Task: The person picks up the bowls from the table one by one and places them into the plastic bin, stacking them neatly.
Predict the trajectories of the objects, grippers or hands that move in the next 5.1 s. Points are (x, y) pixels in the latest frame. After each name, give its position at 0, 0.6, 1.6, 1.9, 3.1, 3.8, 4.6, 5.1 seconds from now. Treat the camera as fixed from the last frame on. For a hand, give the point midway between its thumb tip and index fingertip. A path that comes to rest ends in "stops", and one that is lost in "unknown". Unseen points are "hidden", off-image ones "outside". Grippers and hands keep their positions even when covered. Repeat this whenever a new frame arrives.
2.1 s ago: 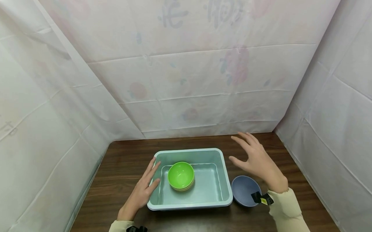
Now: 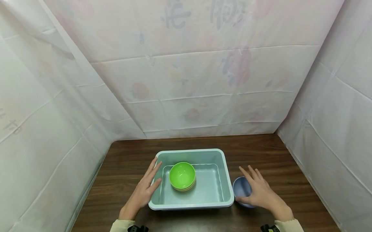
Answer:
blue bowl: (248, 192) (248, 192) (247, 191) (247, 191) (249, 187) (252, 178) (252, 170) (249, 164)
right hand: (233, 183) (230, 188) (229, 193) (229, 193) (231, 188) (235, 179) (234, 170) (231, 164)

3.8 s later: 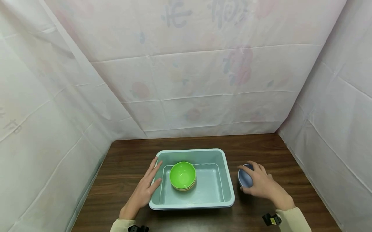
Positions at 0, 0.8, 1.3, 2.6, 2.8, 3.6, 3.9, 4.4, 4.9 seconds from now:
blue bowl: (253, 179) (253, 170) (250, 164) (224, 155) (218, 157) (200, 163) (196, 165) (188, 167) (185, 171)
right hand: (235, 179) (235, 170) (232, 164) (206, 158) (201, 161) (185, 171) (182, 174) (174, 177) (170, 180)

